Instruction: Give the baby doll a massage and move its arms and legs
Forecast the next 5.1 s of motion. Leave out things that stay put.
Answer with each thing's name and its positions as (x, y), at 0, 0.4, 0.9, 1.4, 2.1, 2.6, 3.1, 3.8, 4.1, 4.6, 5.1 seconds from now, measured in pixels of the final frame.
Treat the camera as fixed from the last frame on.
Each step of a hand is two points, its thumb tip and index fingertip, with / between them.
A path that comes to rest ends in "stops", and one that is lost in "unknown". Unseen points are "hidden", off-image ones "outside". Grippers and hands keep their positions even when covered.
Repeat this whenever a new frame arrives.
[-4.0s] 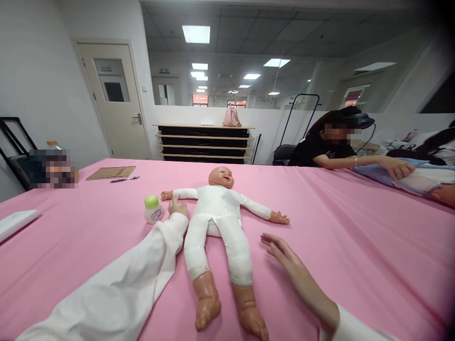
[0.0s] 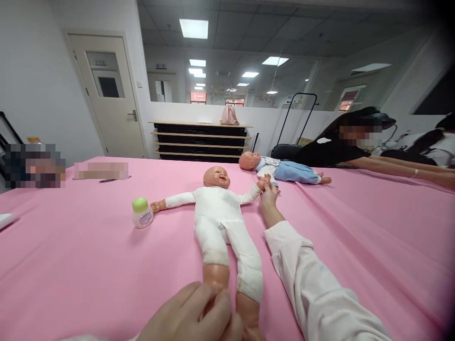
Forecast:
left hand: (226, 309)/(225, 321) (250, 280)/(244, 282) (256, 319)/(243, 321) (249, 321)/(243, 322) (247, 247)/(261, 250) outside/(242, 334) outside/(237, 327) (251, 267)/(261, 267) (247, 276)/(257, 275) outside (242, 286)/(251, 283)
right hand: (266, 180)/(265, 177) (218, 196)/(215, 188) (258, 181)/(256, 180) (273, 189)/(271, 186) (222, 193)/(221, 187) (278, 194)/(272, 194) (273, 192)/(271, 191) (224, 194)/(218, 188) (238, 187)/(235, 180) (269, 193)/(270, 193) (261, 184)/(268, 179)

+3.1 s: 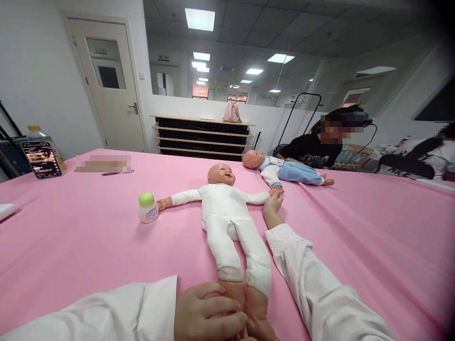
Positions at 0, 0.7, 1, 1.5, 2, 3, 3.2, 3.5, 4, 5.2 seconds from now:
baby doll in white bodysuit: (226, 209) (225, 210) (225, 210) (227, 210) (227, 206) (226, 208) (225, 208) (230, 208) (218, 207) (185, 209)
left hand: outside/(246, 323) (261, 266)/(271, 267) (258, 275)/(267, 274) outside/(245, 340) (256, 286)/(263, 283) (227, 303)/(244, 304) (235, 280)/(256, 281) (262, 263)/(275, 267) (235, 301)/(250, 299) (140, 329)/(161, 322)
right hand: (278, 192)/(275, 190) (231, 192)/(224, 186) (244, 185)/(241, 178) (274, 192)/(275, 193) (267, 183)/(274, 179) (276, 191)/(275, 191) (272, 187)/(273, 185) (256, 187)/(253, 181) (237, 190)/(236, 183) (243, 183)/(243, 180)

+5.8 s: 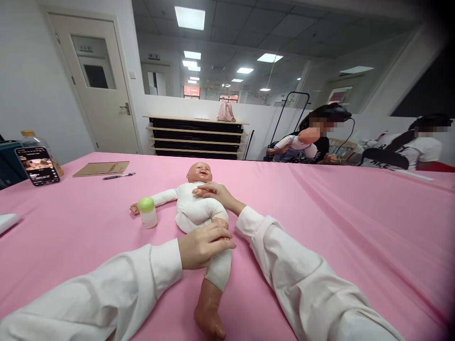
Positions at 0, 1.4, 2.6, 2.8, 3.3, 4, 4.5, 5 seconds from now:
left hand: (223, 245)/(236, 247) (221, 261)/(237, 260) (203, 304)/(224, 295) (227, 263)/(242, 259) (201, 296)/(221, 291) (150, 236)/(130, 219) (200, 223)/(197, 206) (194, 224)/(196, 210)
right hand: (202, 192)/(197, 186) (212, 189)/(207, 183) (244, 174)/(245, 167) (204, 186)/(197, 183) (245, 175)/(245, 171) (254, 200)/(261, 195) (211, 215)/(211, 198) (215, 219)/(214, 201)

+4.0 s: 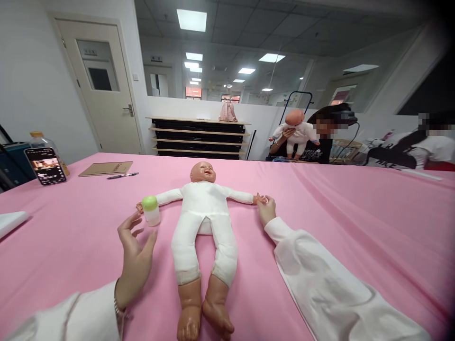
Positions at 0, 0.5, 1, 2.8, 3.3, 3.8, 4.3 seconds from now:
left hand: (153, 233)/(134, 216) (203, 221)/(199, 205) (197, 222)/(199, 209) (194, 223)/(194, 208) (192, 224)/(194, 210) (170, 210)/(162, 193) (160, 202)/(146, 189)
right hand: (256, 199)/(263, 195) (214, 214)/(213, 197) (217, 217)/(216, 200) (219, 210)/(221, 197) (220, 210)/(222, 198) (220, 209)/(221, 198) (224, 210)/(215, 202)

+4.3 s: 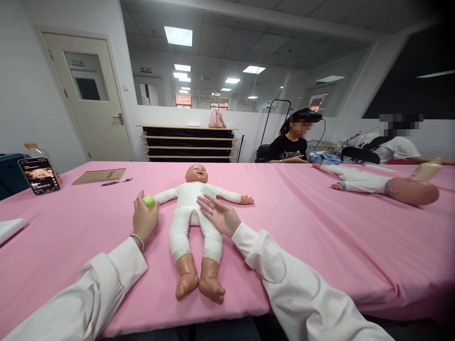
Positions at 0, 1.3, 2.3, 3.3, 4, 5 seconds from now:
left hand: (156, 200)/(143, 190) (163, 205)/(165, 193) (201, 188)/(205, 179) (236, 192)/(236, 193) (234, 191)/(235, 191) (226, 182)/(227, 181)
right hand: (211, 202)/(204, 196) (207, 209)/(205, 201) (245, 198)/(246, 196) (236, 191)/(238, 187) (236, 189)/(232, 190) (230, 193)/(233, 185)

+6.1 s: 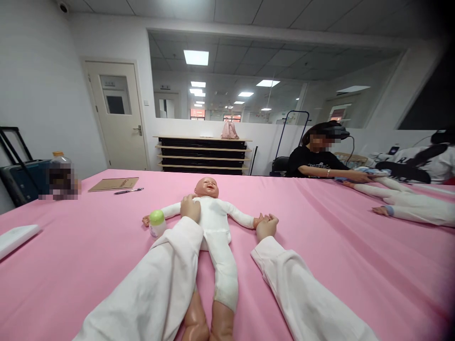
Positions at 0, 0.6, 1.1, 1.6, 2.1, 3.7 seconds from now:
left hand: (196, 201)/(198, 196) (172, 218)/(170, 204) (161, 215)/(148, 206) unknown
right hand: (266, 216)/(268, 213) (261, 219)/(262, 215) (254, 209)/(255, 205) (167, 195)/(164, 191) (160, 204)/(156, 202) (163, 205)/(159, 205)

